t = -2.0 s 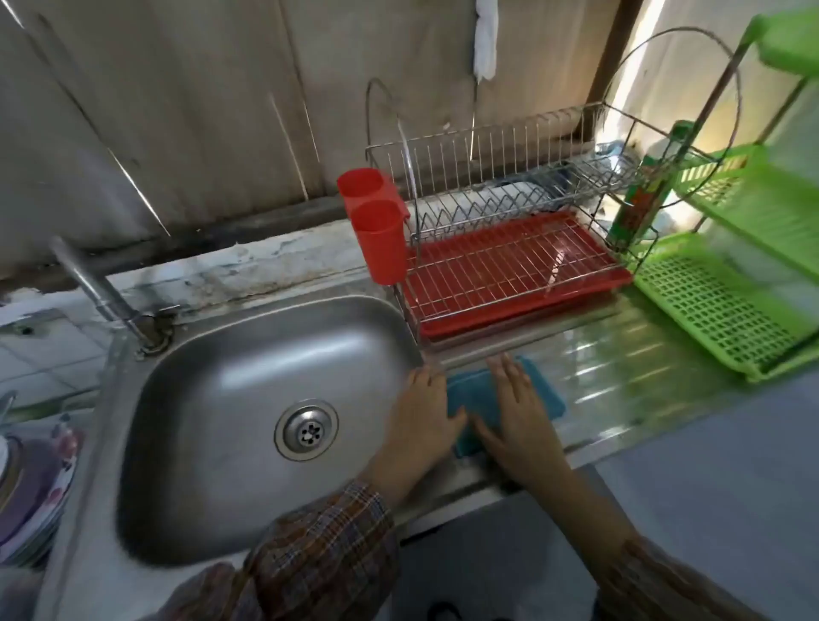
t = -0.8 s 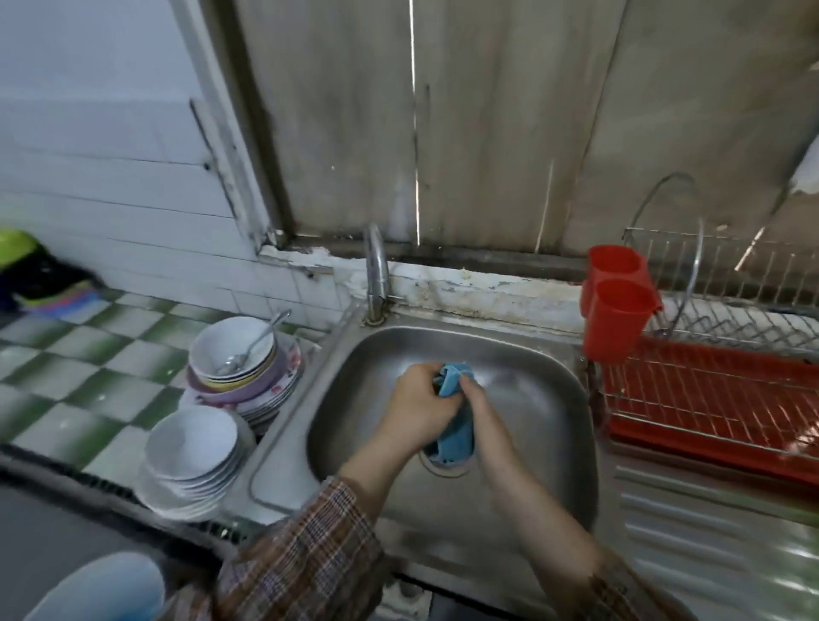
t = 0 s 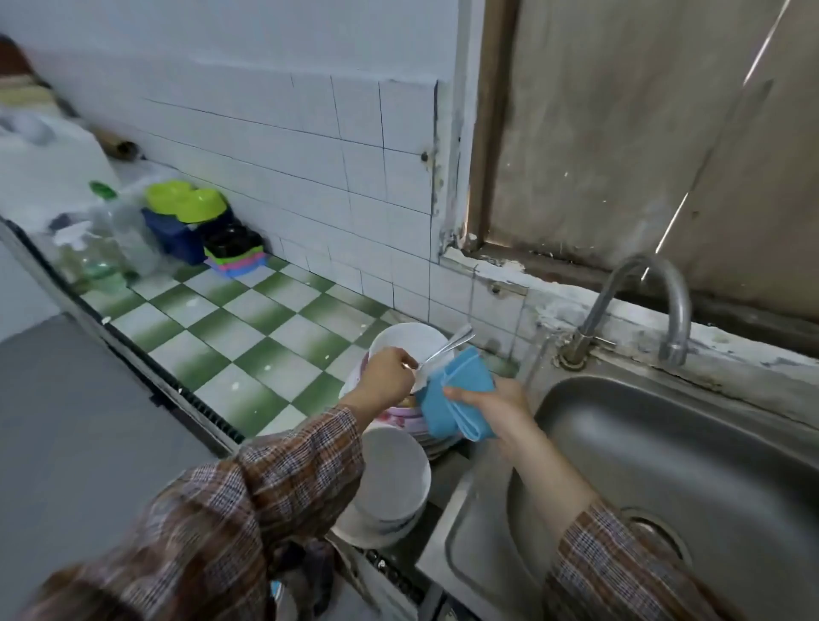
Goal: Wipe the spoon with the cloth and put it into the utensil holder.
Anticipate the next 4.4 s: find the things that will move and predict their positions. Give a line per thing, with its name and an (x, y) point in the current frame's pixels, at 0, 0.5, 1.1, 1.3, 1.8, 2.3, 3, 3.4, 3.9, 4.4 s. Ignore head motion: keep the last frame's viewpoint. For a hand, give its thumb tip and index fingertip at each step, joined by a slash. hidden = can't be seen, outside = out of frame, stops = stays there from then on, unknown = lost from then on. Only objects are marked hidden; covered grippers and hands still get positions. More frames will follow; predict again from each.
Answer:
blue cloth: (458, 394) (432, 383) (439, 382) (457, 373) (579, 406) outside outside outside outside outside
metal spoon: (439, 352) (442, 351) (437, 328) (440, 305) (616, 347) outside outside outside outside outside
left hand: (401, 373)/(415, 370) (410, 368)/(405, 364) (403, 344)/(404, 349) (417, 335)/(414, 342) (569, 388)/(586, 381) (798, 493)/outside outside outside outside (796, 392)/outside
right hand: (443, 395)/(456, 386) (441, 383)/(432, 365) (442, 384)/(436, 367) (461, 360)/(460, 358) (574, 390)/(566, 372) outside outside outside outside outside

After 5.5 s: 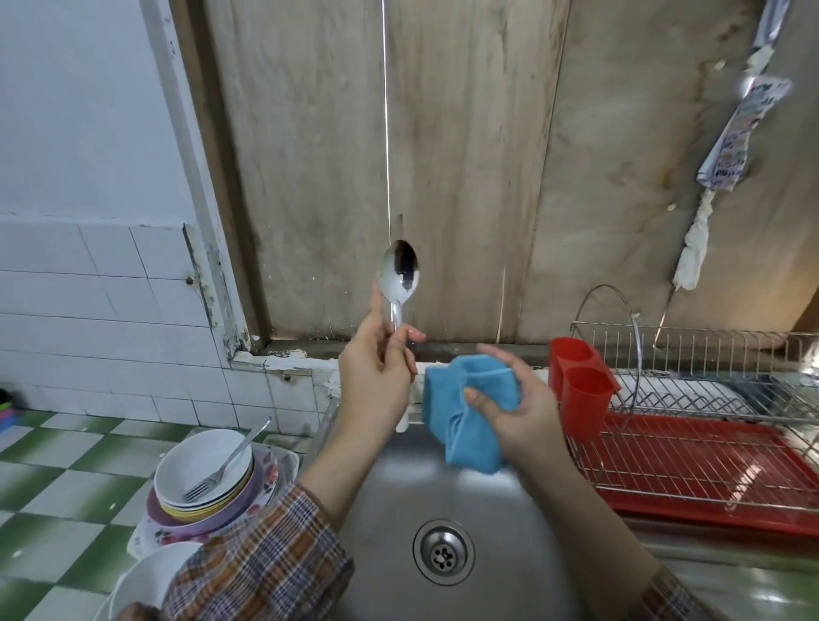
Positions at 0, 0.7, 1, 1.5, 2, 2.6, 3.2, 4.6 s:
blue cloth: (468, 410) (478, 359) (478, 363) (469, 378) (478, 362) (481, 392) (486, 385) (452, 382)
metal spoon: (398, 307) (441, 388) (438, 385) (439, 387) (437, 383) (449, 400) (462, 384) hidden
left hand: (395, 329)/(381, 277) (422, 389)/(452, 354) (414, 403)/(452, 395) (417, 409)/(452, 402) (418, 397)/(448, 387) (427, 417)/(465, 404) (440, 420)/(467, 376) (434, 421)/(460, 385)
right hand: (460, 392)/(475, 348) (451, 347)/(491, 287) (454, 335)/(492, 309) (452, 346)/(465, 343) (479, 325)/(500, 319) (445, 358)/(446, 359) (483, 343)/(482, 352) (437, 360)/(443, 336)

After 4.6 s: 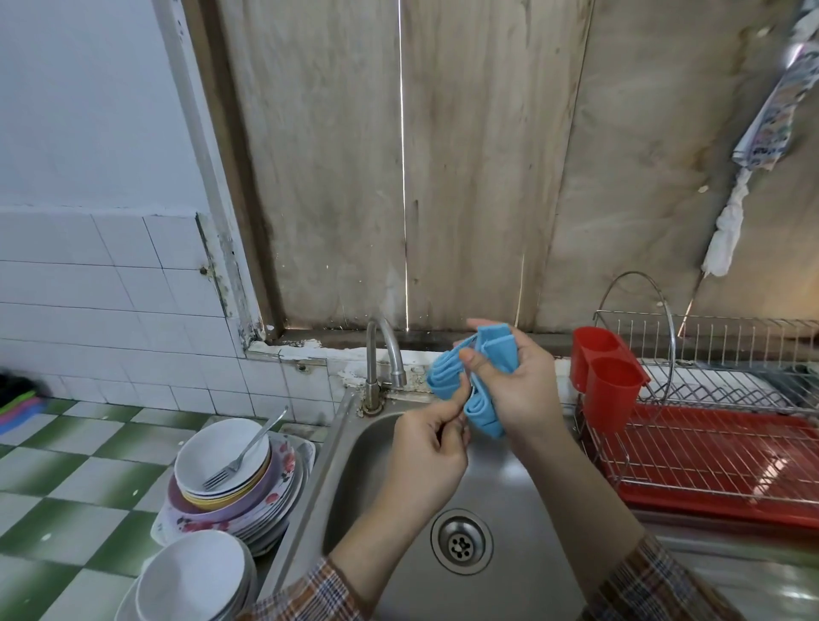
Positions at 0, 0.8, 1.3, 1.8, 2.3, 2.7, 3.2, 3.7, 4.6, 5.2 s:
blue cloth: (476, 374) (498, 398) (490, 399) (466, 442) (477, 447) (482, 430) (488, 447) (452, 384) (420, 483) (644, 455)
metal spoon: hidden (471, 398) (488, 446) (452, 405) (446, 386) (473, 397) (454, 403) (469, 441) (388, 395) (543, 280)
left hand: (458, 414)/(485, 377) (454, 424)/(468, 386) (425, 425)/(463, 402) (415, 344)/(426, 341) (393, 329)/(399, 322) (429, 356)/(453, 360) (402, 359)/(415, 351) (411, 360)/(426, 343) (371, 333)/(383, 322) (462, 229)/(467, 221)
right hand: (461, 351)/(467, 326) (519, 352)/(494, 336) (475, 377)/(490, 361) (443, 444)/(450, 345) (459, 430)/(462, 339) (459, 413)/(474, 335) (462, 423)/(460, 368) (451, 340)/(457, 314) (423, 429)/(419, 396) (633, 400)/(640, 374)

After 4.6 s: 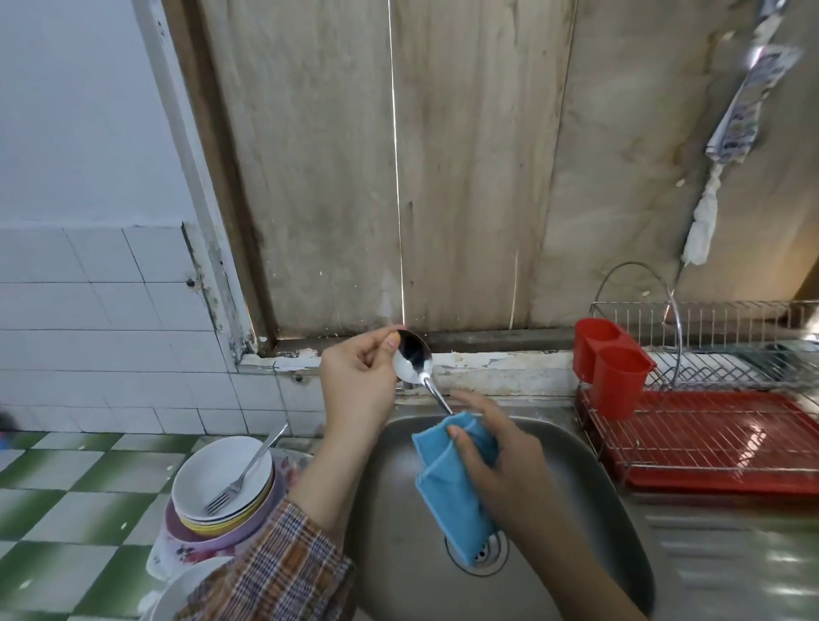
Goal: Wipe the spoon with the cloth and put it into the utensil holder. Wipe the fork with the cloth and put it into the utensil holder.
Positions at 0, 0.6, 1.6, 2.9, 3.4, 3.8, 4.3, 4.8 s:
blue cloth: (456, 484) (670, 437) (672, 367) (534, 399) (318, 496) (281, 518) (286, 532) (325, 478)
metal spoon: (436, 394) (553, 275) (596, 306) stops
metal fork: (247, 472) (247, 472) (247, 472) (247, 472) (257, 453) (258, 463) (263, 458) (261, 426)
left hand: (392, 335)/(404, 323) (475, 227)/(478, 219) (575, 279)/(577, 276) (436, 372)/(426, 371) (228, 483)/(230, 468) (220, 492)/(215, 477) (232, 476)/(219, 480) (240, 473)/(235, 465)
right hand: (452, 430)/(446, 396) (652, 385)/(658, 359) (659, 317)/(660, 284) (519, 343)/(520, 329) (290, 445)/(280, 431) (252, 480)/(241, 464) (258, 492)/(252, 484) (313, 438)/(310, 451)

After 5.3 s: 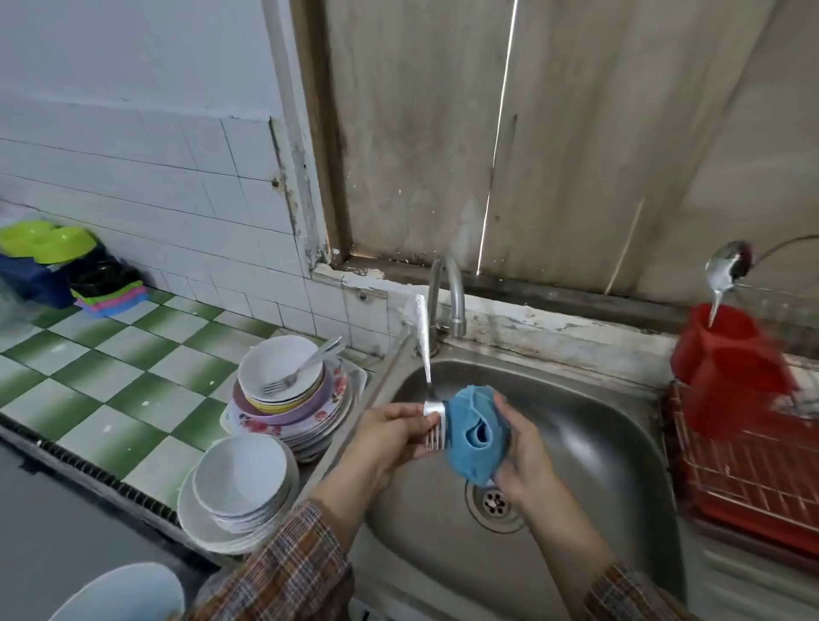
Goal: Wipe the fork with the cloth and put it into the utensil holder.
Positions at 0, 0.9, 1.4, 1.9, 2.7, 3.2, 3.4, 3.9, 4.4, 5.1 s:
blue cloth: (476, 433) (549, 434) (537, 448) (527, 431) (562, 455) (681, 351) (649, 352) (624, 359) (621, 340) (654, 336)
metal fork: (427, 374) (557, 351) (522, 333) (528, 301) (538, 309) (589, 317) (647, 311) (671, 291) (662, 278) (572, 324)
left hand: (436, 424)/(436, 417) (531, 362)/(528, 310) (527, 344)/(493, 281) (528, 310)/(515, 237) (544, 307)/(509, 241) (572, 324)/(606, 281) (609, 355)/(652, 378) (574, 352)/(636, 319) (546, 356)/(618, 330) (503, 343)/(565, 322)
right hand: (486, 395)/(465, 399) (542, 377)/(542, 385) (520, 395)/(542, 393) (523, 380)/(533, 357) (540, 392)/(557, 379) (746, 303)/(770, 267) (632, 304)/(696, 248) (600, 322)/(715, 246) (619, 292)/(724, 231) (645, 280)/(685, 247)

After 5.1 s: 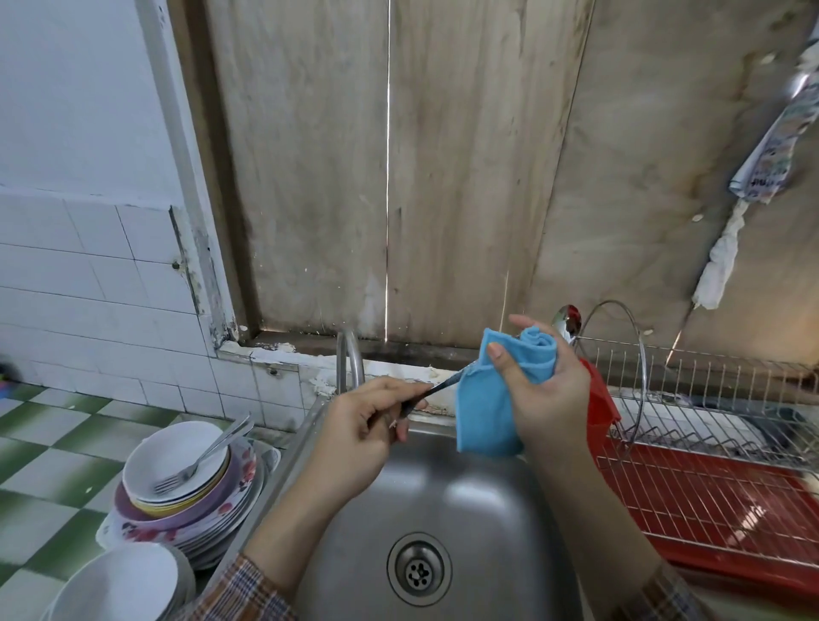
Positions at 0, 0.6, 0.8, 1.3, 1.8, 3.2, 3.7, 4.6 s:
blue cloth: (499, 391) (453, 465) (469, 468) (481, 395) (478, 409) (442, 431) (433, 481) (452, 484)
metal fork: (442, 385) (356, 350) (389, 360) (455, 407) (459, 404) (441, 392) (422, 426) (419, 374)
left hand: (388, 409)/(432, 385) (356, 334)/(321, 313) (398, 343)/(353, 287) (467, 391)/(486, 350) (447, 409)/(489, 382) (422, 441)/(456, 417) (420, 362)/(428, 350) (408, 324)/(405, 279)
right hand: (488, 346)/(509, 320) (438, 408)/(439, 414) (442, 409)/(436, 396) (456, 346)/(469, 297) (453, 352)/(465, 325) (423, 368)/(448, 315) (396, 404)/(444, 303) (414, 418)/(449, 325)

